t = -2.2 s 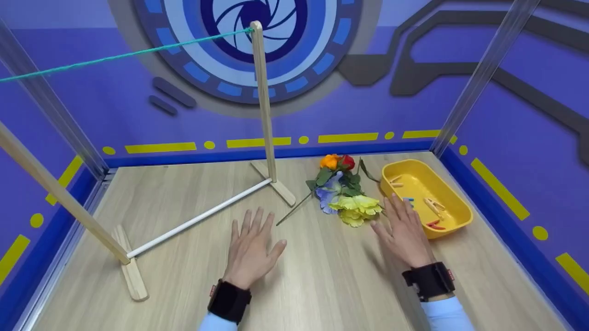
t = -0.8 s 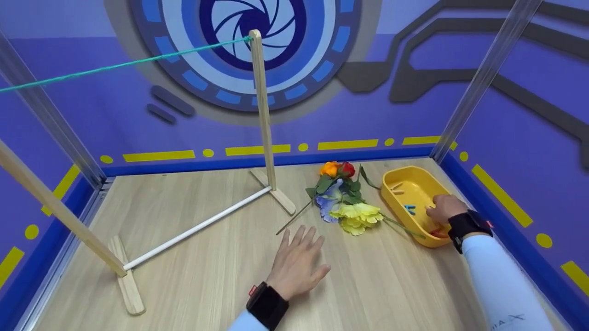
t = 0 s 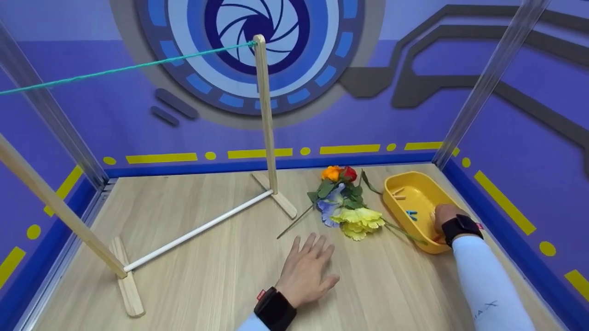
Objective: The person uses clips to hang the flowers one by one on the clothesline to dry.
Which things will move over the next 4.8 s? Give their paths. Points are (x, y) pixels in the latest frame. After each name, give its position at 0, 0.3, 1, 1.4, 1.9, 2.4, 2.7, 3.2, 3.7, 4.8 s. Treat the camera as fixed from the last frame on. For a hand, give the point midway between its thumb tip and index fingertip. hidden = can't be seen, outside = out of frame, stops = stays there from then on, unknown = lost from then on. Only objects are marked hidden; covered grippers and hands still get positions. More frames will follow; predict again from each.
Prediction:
large beige clothespin: hidden hidden (388, 189) (344, 216) (321, 235) (321, 240) (319, 240) (317, 236) (321, 238) (318, 241)

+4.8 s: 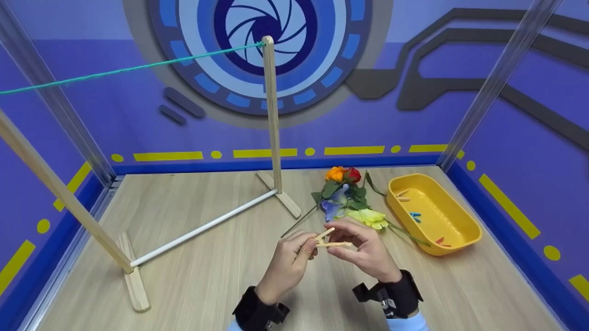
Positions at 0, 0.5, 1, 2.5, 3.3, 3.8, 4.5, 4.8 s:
large beige clothespin: (323, 240) (331, 237) (360, 223) stops
red rose with leafy stem: (323, 200) (323, 200) (323, 200) (332, 198) (308, 203) (300, 234) stops
left hand: (324, 244) (328, 244) (310, 231) (313, 229) (308, 253) (305, 280) (305, 251) (311, 245)
right hand: (331, 239) (338, 234) (361, 225) (366, 223) stops

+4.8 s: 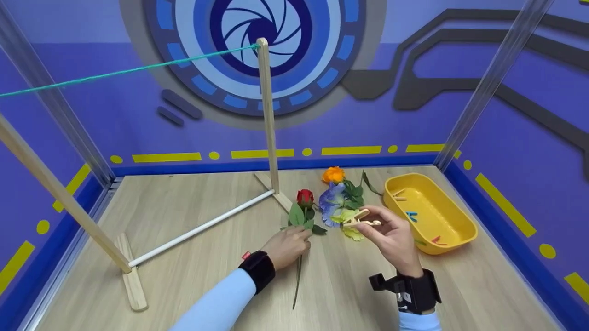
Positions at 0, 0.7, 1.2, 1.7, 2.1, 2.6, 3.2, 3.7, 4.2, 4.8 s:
large beige clothespin: (359, 220) (361, 220) (367, 220) (365, 220) (365, 219) (363, 220) (364, 220) (364, 220) (364, 220) (347, 220)
red rose with leafy stem: (301, 234) (315, 230) (287, 246) (272, 258) (266, 260) (266, 257) (269, 256) (269, 258) (267, 262) (257, 255)
left hand: (307, 245) (323, 242) (310, 253) (296, 260) (291, 260) (295, 257) (307, 259) (304, 261) (301, 261) (288, 247)
right hand: (362, 222) (365, 222) (369, 221) (367, 221) (367, 221) (366, 222) (366, 222) (367, 222) (365, 221) (347, 221)

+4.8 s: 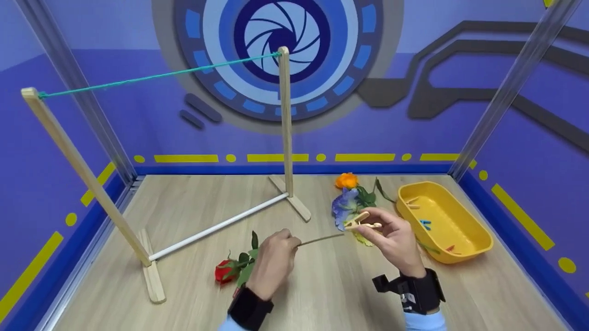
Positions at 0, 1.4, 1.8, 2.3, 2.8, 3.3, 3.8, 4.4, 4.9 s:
large beige clothespin: (361, 222) (205, 102) (145, 62) (130, 66) (118, 80) (114, 79) (114, 80) (116, 86) (115, 87)
red rose with leafy stem: (271, 254) (173, 192) (157, 176) (142, 166) (137, 163) (134, 161) (133, 162) (146, 165) (149, 166)
left hand: (301, 248) (180, 170) (160, 155) (148, 146) (144, 141) (140, 140) (139, 141) (149, 146) (152, 147)
right hand: (361, 224) (206, 110) (146, 75) (127, 73) (119, 88) (115, 89) (113, 87) (125, 92) (155, 91)

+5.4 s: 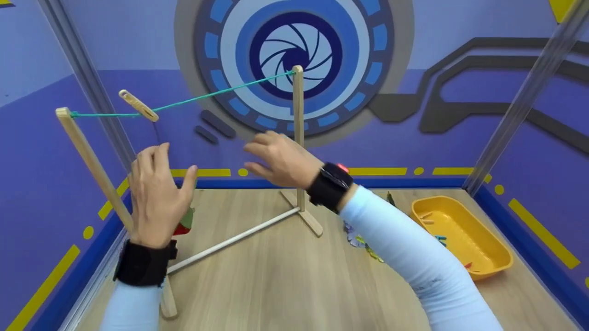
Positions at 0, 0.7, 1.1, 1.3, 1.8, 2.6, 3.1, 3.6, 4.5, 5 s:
small blue clothespin: (441, 240) (441, 240) (441, 240) (441, 240) (441, 240) (441, 240) (441, 240) (441, 240) (440, 227) (440, 219)
left hand: (187, 159) (261, 190) (292, 216) (307, 230) (332, 248) (366, 264) (381, 267) (383, 271) (383, 270) (371, 267)
right hand: (247, 161) (386, 180) (416, 219) (430, 229) (448, 242) (457, 226) (448, 236) (445, 244) (449, 244) (447, 230)

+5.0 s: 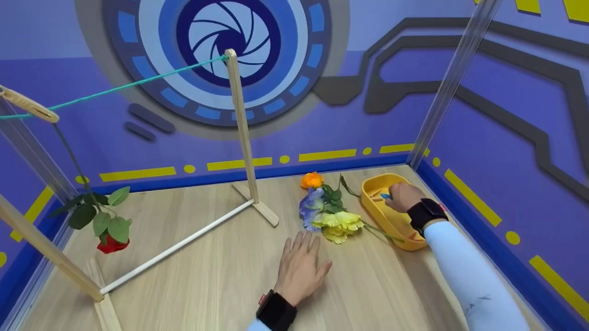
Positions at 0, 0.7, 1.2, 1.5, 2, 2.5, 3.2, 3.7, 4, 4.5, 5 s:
small blue clothespin: (387, 197) (338, 225) (324, 241) (321, 243) (322, 237) (320, 238) (321, 238) (327, 241) (332, 239) (352, 226) (367, 219)
left hand: (327, 251) (319, 243) (324, 245) (324, 244) (320, 241) (325, 242) (325, 241) (332, 250) (333, 252) (336, 237) (344, 217)
right hand: (393, 206) (346, 228) (329, 243) (329, 246) (326, 238) (326, 241) (330, 245) (332, 243) (336, 242) (355, 229) (369, 222)

